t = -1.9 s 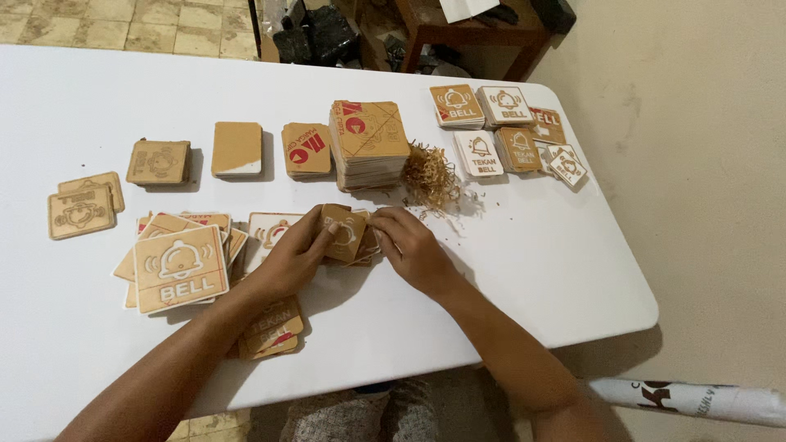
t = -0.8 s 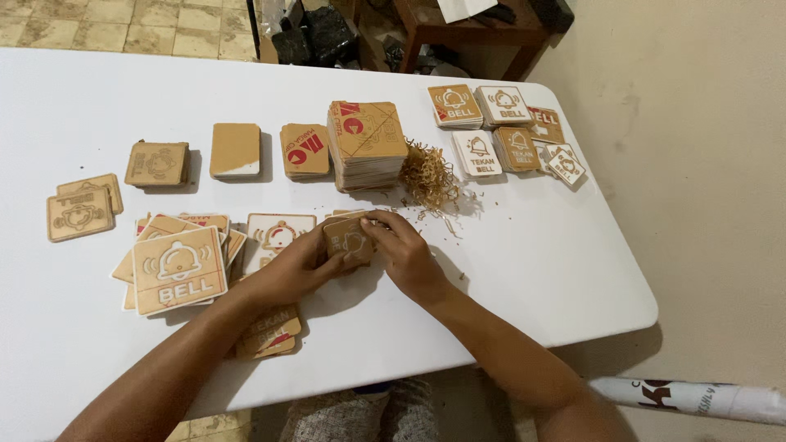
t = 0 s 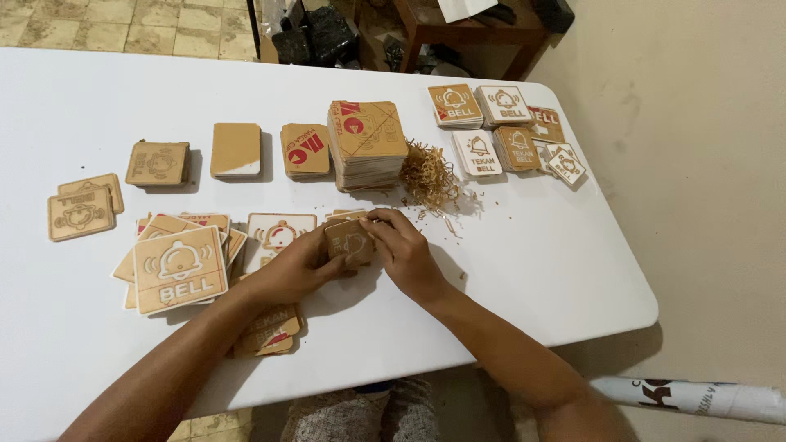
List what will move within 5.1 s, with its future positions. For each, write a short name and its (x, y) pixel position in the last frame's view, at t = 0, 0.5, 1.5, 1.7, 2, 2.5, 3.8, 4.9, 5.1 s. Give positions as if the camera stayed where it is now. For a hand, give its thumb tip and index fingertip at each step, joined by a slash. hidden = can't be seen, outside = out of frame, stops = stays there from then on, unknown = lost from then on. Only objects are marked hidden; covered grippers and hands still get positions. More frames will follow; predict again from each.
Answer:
small brown bell sign plate: (349, 242) (347, 241) (344, 235) (345, 231) (342, 227) (339, 223) (348, 232) hidden hidden
thin brown paper strip: hidden hidden (373, 224) (372, 229) (392, 211) (412, 205) (434, 184) hidden hidden
left hand: (351, 264)/(361, 236) (348, 255)/(361, 237) (329, 243)/(342, 222) (332, 223)/(341, 215) (339, 237)/(336, 204) (345, 235)/(336, 229) (353, 252)/(346, 212) (288, 211)/(317, 199) (292, 220)/(319, 201)
right hand: (374, 232)/(360, 222) (375, 229)/(359, 216) (387, 228)/(372, 215) (385, 229)/(371, 219) (405, 214)/(396, 204) (424, 203)/(416, 193) (435, 187)/(435, 171) (350, 275)/(344, 212) (356, 271)/(349, 215)

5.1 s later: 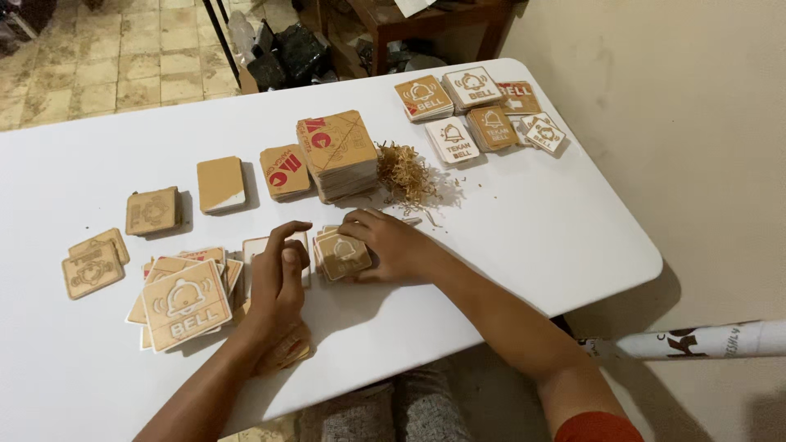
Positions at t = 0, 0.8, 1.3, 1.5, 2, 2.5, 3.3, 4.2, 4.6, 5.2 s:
stack of small bell sign plates: (343, 253) (346, 270) (351, 268) (353, 267) (357, 272) (358, 275) (355, 270) (359, 266) (366, 271) (363, 273)
left hand: (285, 247)/(309, 227) (281, 246)/(311, 225) (309, 259)/(326, 234) (329, 260)/(330, 235) (352, 300)/(344, 278) (346, 287)/(331, 243) (347, 283)/(342, 258) (355, 275)/(337, 250) (358, 285)/(350, 254) (346, 292)/(352, 261)
right hand: (352, 285)/(340, 235) (365, 289)/(342, 255) (369, 287)/(347, 251) (366, 290)/(348, 250) (370, 303)/(348, 250) (380, 295)/(351, 260) (372, 276)/(347, 251) (366, 280)/(345, 255) (366, 282)/(352, 259) (374, 281)/(361, 264)

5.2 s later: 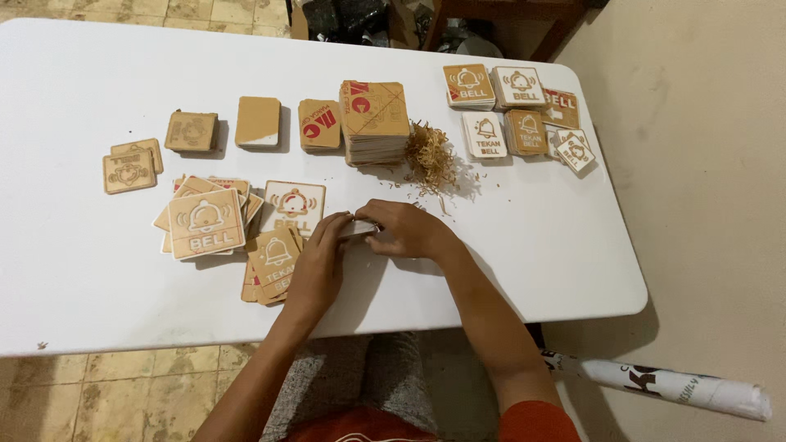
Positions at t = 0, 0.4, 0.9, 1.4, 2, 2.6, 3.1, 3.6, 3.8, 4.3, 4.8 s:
stack of small bell sign plates: (357, 230) (349, 238) (178, 304) (188, 293) stops
stack of brown paper-covered plates: (192, 131) (192, 131) (192, 131) (192, 131) (192, 131) (197, 125) (194, 119) (331, 220) (366, 249) (365, 249) (359, 249)
left hand: (340, 244)/(350, 217) (337, 250)/(326, 228) (173, 298)/(171, 298) (184, 286)/(162, 294) (197, 169)/(165, 151) (221, 134)/(179, 122) (209, 115)/(156, 93) (331, 268)/(324, 208) (357, 286)/(365, 233) (361, 277)/(362, 225) (345, 280)/(349, 227)
right hand: (368, 239)/(359, 221) (363, 249)/(355, 228) (365, 237)/(360, 210) (364, 242)/(361, 218) (366, 238)/(363, 216) (366, 238)/(362, 216) (366, 238)/(364, 216) (388, 210)/(384, 186) (398, 208)/(380, 187) (389, 208)/(373, 207) (383, 214)/(369, 210)

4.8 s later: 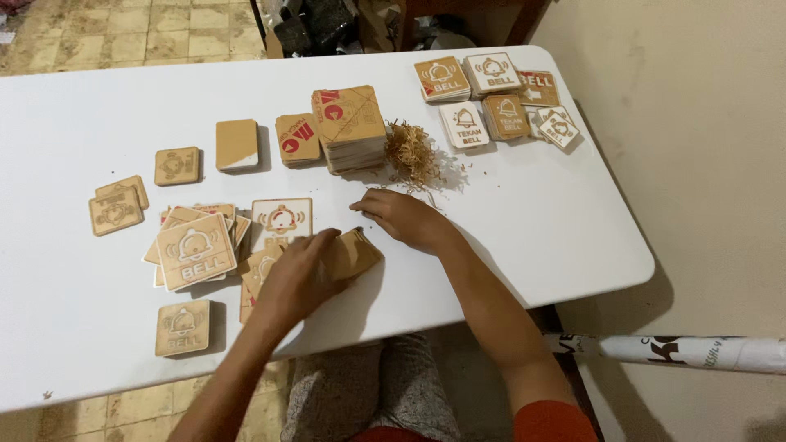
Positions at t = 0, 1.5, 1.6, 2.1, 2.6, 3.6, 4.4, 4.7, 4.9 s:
left hand: (340, 286)/(337, 233) (322, 250)/(330, 194) (321, 248)/(326, 193) (331, 228)/(311, 176) (324, 230)/(323, 207) (337, 209)/(336, 207) (332, 217)/(334, 200) stops
right hand: (369, 215)/(355, 213) (360, 238)/(336, 196) (359, 240)/(338, 194) (352, 254)/(342, 192) (357, 228)/(343, 189) (352, 204)/(336, 195) (356, 206)/(339, 197) stops

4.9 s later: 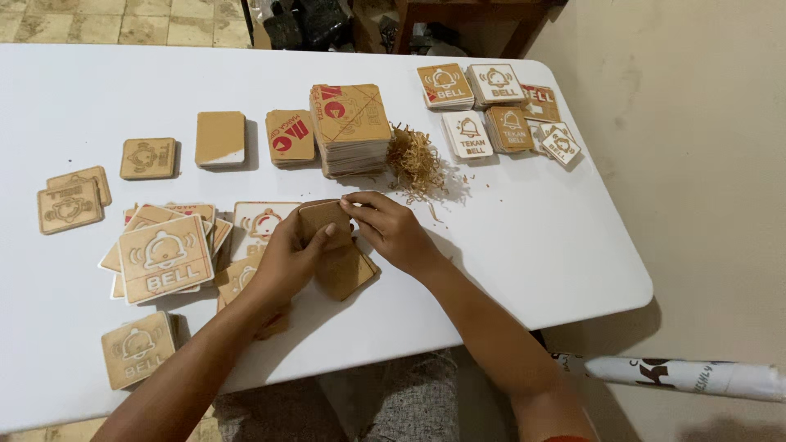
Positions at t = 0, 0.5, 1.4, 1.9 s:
small metal blade: hidden hidden (346, 201) (357, 185)
left hand: (332, 226)/(334, 206) (323, 229)/(326, 212) (324, 219)/(316, 199) (317, 210)/(313, 205)
right hand: (358, 216)/(341, 208) (358, 215)/(339, 200) (362, 210)/(342, 195) (378, 197)/(364, 176)

